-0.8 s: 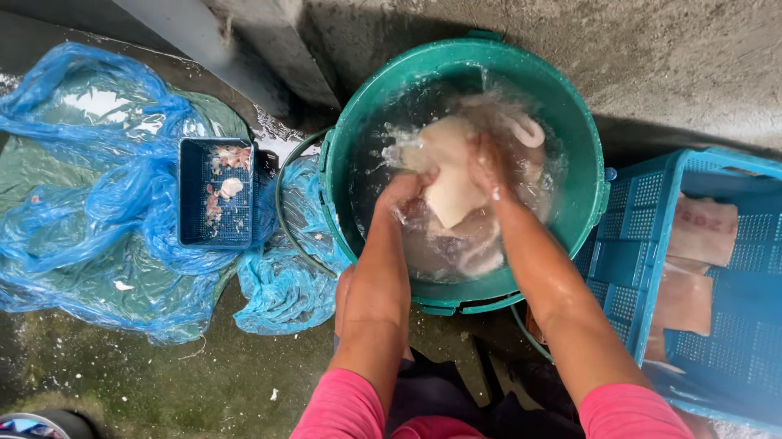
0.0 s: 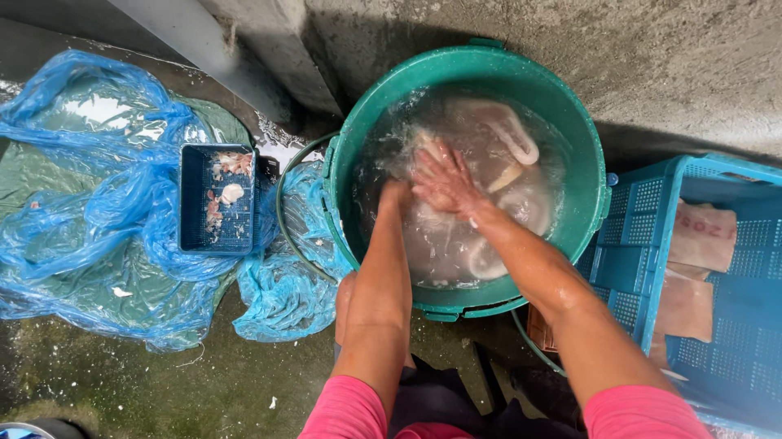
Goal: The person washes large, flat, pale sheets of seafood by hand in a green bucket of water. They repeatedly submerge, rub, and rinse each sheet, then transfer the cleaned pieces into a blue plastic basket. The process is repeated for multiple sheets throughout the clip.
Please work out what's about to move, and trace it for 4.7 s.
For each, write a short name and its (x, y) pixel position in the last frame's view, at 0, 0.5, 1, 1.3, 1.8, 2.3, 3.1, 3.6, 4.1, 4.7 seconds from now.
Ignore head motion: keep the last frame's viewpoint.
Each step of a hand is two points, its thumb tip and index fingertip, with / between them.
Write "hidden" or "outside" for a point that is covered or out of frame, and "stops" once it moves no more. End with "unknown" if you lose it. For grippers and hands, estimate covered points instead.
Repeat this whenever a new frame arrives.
pale flat rectangular seafood sheet: (430, 173) (451, 133) (476, 216) (471, 212) (543, 197) outside outside (667, 364) (691, 359) (691, 359)
left hand: (411, 169)/(407, 173) (430, 144)/(428, 129) (442, 221)/(441, 202) (439, 219)/(431, 201) (486, 196)/(478, 181) (710, 271)/(705, 246) (756, 364)/(748, 347) (645, 340)/(633, 321) (663, 308)/(670, 300) (612, 253)/(608, 228)
right hand: (422, 183)/(422, 152) (478, 150)/(485, 118) (497, 212)/(505, 194) (489, 214)/(503, 196) (554, 197)/(566, 182) (749, 295)/outside (766, 408)/(781, 410) (666, 393)/(686, 389) (717, 356)/(765, 360) (717, 332)/(734, 338)

